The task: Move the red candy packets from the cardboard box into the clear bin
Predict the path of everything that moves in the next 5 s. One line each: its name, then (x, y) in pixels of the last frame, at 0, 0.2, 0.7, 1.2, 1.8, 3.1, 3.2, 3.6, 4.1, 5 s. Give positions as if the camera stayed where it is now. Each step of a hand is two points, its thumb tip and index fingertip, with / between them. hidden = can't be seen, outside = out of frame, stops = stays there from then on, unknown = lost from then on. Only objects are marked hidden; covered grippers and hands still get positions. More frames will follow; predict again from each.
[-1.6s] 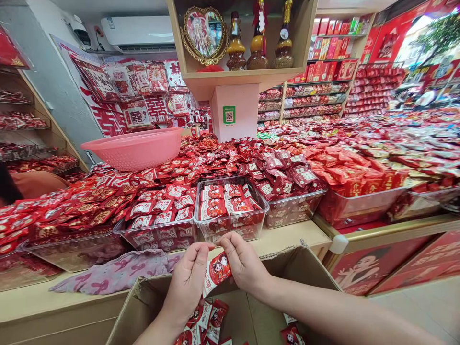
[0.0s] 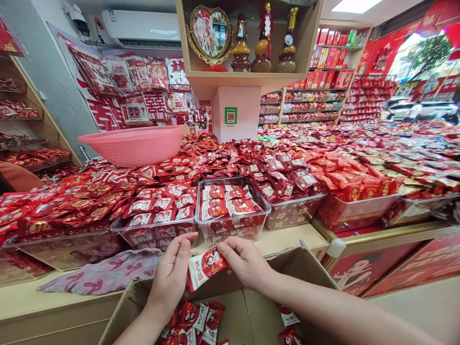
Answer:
red and white candy packet: (207, 265) (216, 203) (213, 192) (210, 186) stops
red and white candy packet: hidden hidden hidden hidden hidden hidden hidden (199, 277) (209, 265) (203, 257)
left hand: (191, 244)/(196, 236) (186, 242)/(192, 239) (192, 244)/(196, 247) (194, 244)/(197, 247) (192, 245)/(196, 249) (195, 250)/(199, 255) (194, 249)/(198, 254) (199, 258)/(206, 267) (207, 250)/(210, 260) (204, 250)/(201, 240)
right hand: (220, 245)/(226, 263) (228, 191)/(233, 207) (218, 179)/(220, 179) (211, 182)/(217, 186) (205, 187)/(212, 185) (204, 337)/(201, 328) (206, 340)/(201, 323) (214, 273)/(210, 267) (211, 257)/(219, 265) (220, 240)/(217, 243)

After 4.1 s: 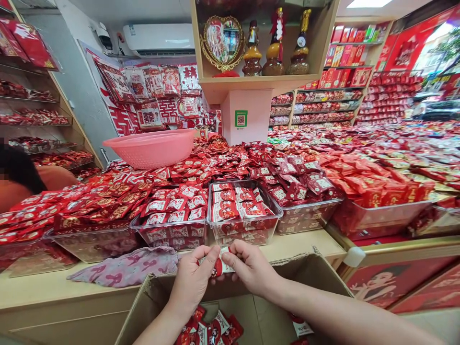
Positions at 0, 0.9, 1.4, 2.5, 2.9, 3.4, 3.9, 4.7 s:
red and white candy packet: (221, 264) (215, 256) (223, 259) (223, 258) (223, 260) (222, 254) (225, 202) (226, 197)
left hand: (220, 249)/(222, 259) (217, 249)/(213, 239) (218, 248)/(222, 255) (224, 254)/(227, 245) (225, 256)/(225, 254) (207, 245)/(213, 254) (212, 246)/(212, 256) (213, 246)/(213, 256)
right hand: (223, 256)/(230, 264) (232, 240)/(228, 243) (232, 245)/(239, 256) (227, 262)/(228, 258) (227, 266)/(231, 257) (230, 251)/(231, 244) (230, 205)/(224, 205) (232, 204)/(229, 205)

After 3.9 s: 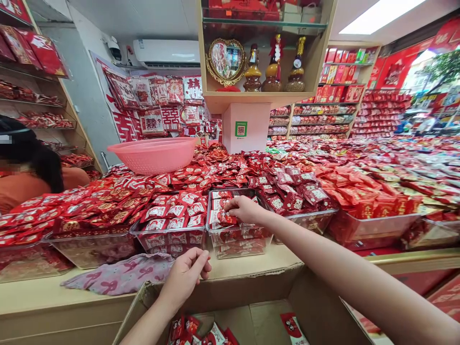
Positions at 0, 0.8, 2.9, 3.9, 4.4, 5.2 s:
red and white candy packet: hidden hidden hidden (221, 267) (224, 268) (234, 211)
left hand: (211, 253)/(210, 263) (212, 253)/(212, 263) (209, 254)/(213, 266) (221, 258)/(227, 263) (215, 249)/(225, 265) (199, 245)/(210, 253)
right hand: (230, 213)/(223, 212) (232, 211)/(228, 212) outside (229, 257)/(233, 271) (229, 255)/(231, 271) (241, 204)/(242, 214)

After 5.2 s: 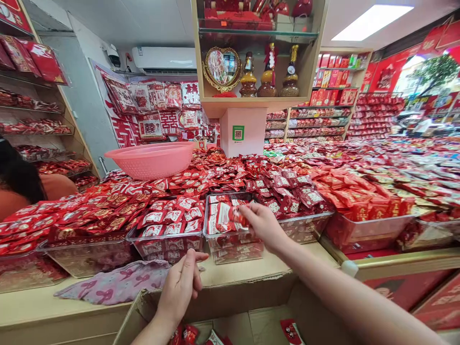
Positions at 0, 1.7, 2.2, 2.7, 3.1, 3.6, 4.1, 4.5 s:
red and white candy packet: hidden hidden hidden hidden (226, 285) (231, 295) (232, 296) (228, 278)
left hand: (196, 251)/(208, 259) (205, 257)/(212, 266) (206, 257)/(212, 266) (205, 258)/(211, 268) (226, 267)/(228, 283) (232, 274)/(232, 293) (234, 279)/(234, 294) (229, 269)/(236, 275)

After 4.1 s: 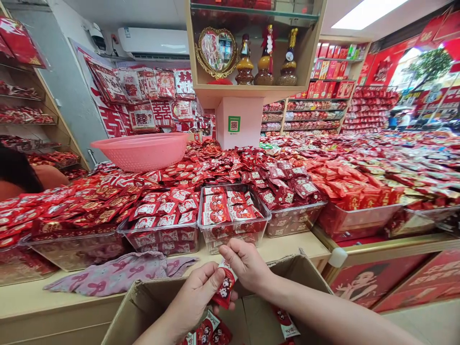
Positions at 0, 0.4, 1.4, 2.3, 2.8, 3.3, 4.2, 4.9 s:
red and white candy packet: (225, 286) (221, 269) (214, 264) (239, 196) (236, 202) (236, 204) hidden hidden
left hand: (227, 269)/(228, 283) (223, 259)/(229, 264) (216, 257)/(218, 262) (201, 248)/(202, 261) (202, 252)/(202, 265) (203, 252)/(203, 266) unknown
right hand: (222, 247)/(234, 261) (224, 244)/(229, 257) (219, 269)/(222, 262) (246, 190)/(242, 186) (245, 202)/(237, 200) (238, 206)/(233, 202) (236, 343)/(234, 343) unknown

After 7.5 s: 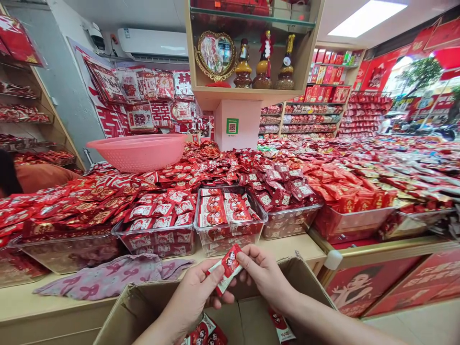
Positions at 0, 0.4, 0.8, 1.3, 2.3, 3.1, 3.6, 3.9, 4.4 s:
red and white candy packet: (226, 268) (225, 266) (222, 272) (232, 242) (231, 197) hidden hidden hidden hidden
left hand: (229, 264)/(236, 268) (213, 253)/(220, 245) (222, 259)/(217, 240) (208, 248)/(214, 242) (202, 257)/(206, 256) (202, 260)/(207, 258) (205, 263)/(210, 262) (206, 263)/(210, 262) (204, 252)/(203, 271)
right hand: (237, 253)/(237, 264) (240, 276)/(229, 268) (230, 271)/(231, 274) (239, 237)/(238, 235) (229, 197)/(231, 194) (217, 325)/(225, 331) unknown

